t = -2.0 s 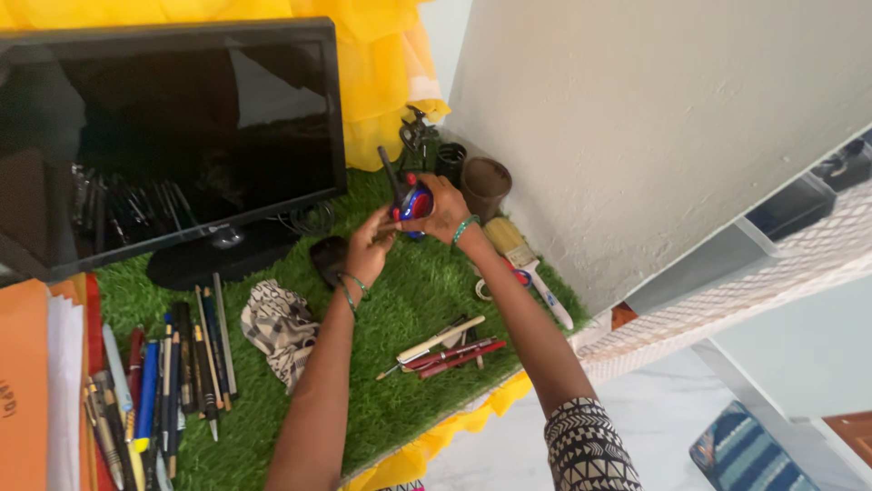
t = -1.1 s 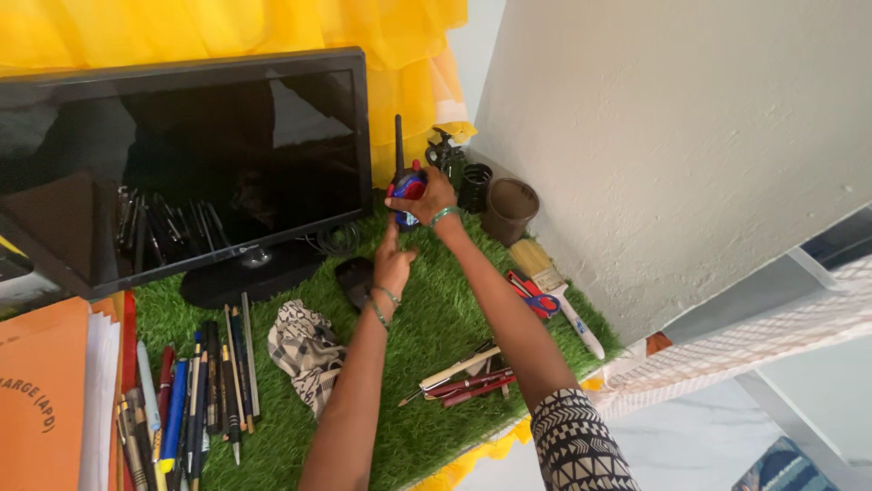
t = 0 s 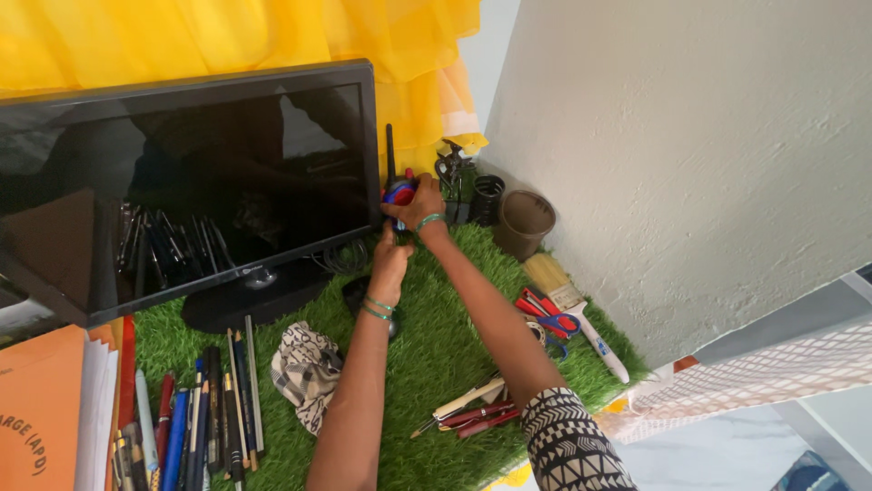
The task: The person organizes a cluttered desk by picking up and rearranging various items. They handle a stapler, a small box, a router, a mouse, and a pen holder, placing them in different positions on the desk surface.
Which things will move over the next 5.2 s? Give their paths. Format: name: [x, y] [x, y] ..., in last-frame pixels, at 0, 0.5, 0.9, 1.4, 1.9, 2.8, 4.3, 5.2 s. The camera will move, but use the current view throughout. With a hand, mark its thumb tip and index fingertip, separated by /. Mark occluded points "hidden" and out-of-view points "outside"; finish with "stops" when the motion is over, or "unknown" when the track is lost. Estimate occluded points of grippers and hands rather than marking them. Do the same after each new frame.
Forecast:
metal figurine with black coil pen holder: [470, 191] [470, 191] [470, 191] [452, 186] [455, 191] [453, 199] [460, 211] [460, 219]
right hand: [384, 209]/[419, 180] [385, 215]/[416, 175] [425, 192]/[430, 171] [440, 193]/[454, 194] [450, 194]/[458, 200] [442, 135]/[449, 144] [480, 217]/[480, 207] [484, 230]/[488, 208]

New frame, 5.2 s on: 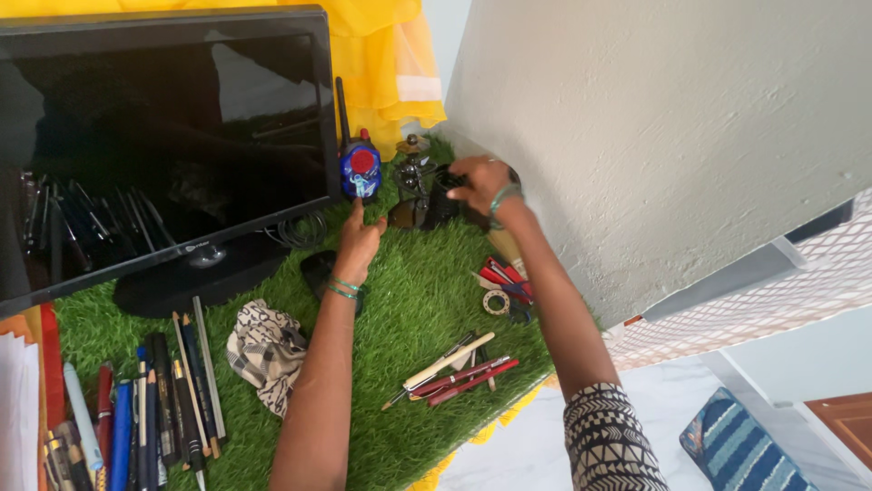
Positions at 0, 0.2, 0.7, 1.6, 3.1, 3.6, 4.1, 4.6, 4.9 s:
brown plastic cup: [501, 184] [485, 189] [493, 198] [501, 207] stops
blue-handled scissors: [515, 288] [515, 288] [515, 288] [515, 288] [515, 288] [524, 300] [492, 272] [479, 216] [493, 171]
left hand: [385, 218]/[357, 197] [386, 219]/[359, 198] [382, 219]/[357, 200] [383, 220]/[357, 199] [384, 220]/[358, 196] [444, 235]/[443, 214] [475, 277]/[476, 271] [460, 246]/[452, 218] [453, 261]/[439, 227]
right hand: [450, 197]/[453, 174] [484, 212]/[485, 186] [495, 226]/[491, 215] [548, 312]/[560, 303] [551, 301]/[557, 295] [530, 291]/[536, 280] [507, 264]/[507, 246] [488, 209]/[481, 189] [501, 164]/[494, 143]

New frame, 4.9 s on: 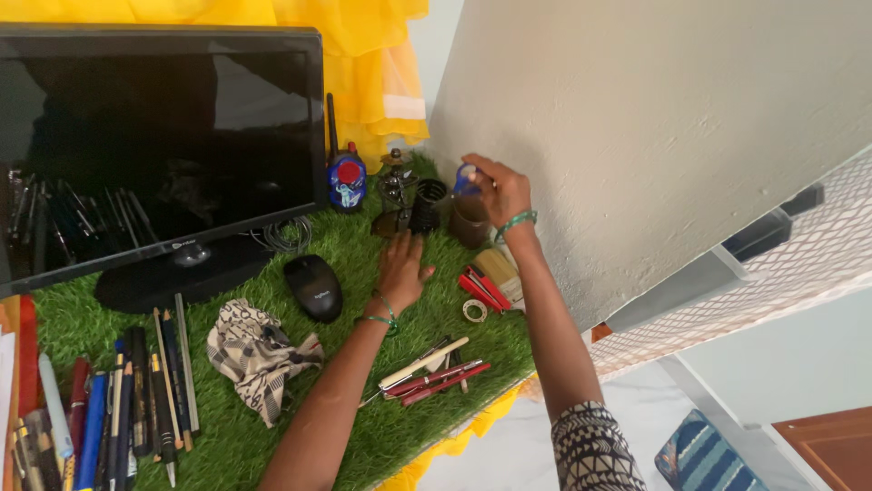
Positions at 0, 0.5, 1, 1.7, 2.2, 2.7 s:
blue-handled scissors: [465, 181] [439, 165] [431, 178] [436, 187] stops
small roll of tape: [474, 311] [474, 311] [474, 311] [474, 311] [473, 311] [454, 288]
right hand: [473, 176]/[466, 157] [442, 152]/[435, 140] [431, 168]/[424, 154] [441, 179]/[449, 160] [473, 308]/[474, 304] [460, 297]/[460, 294]

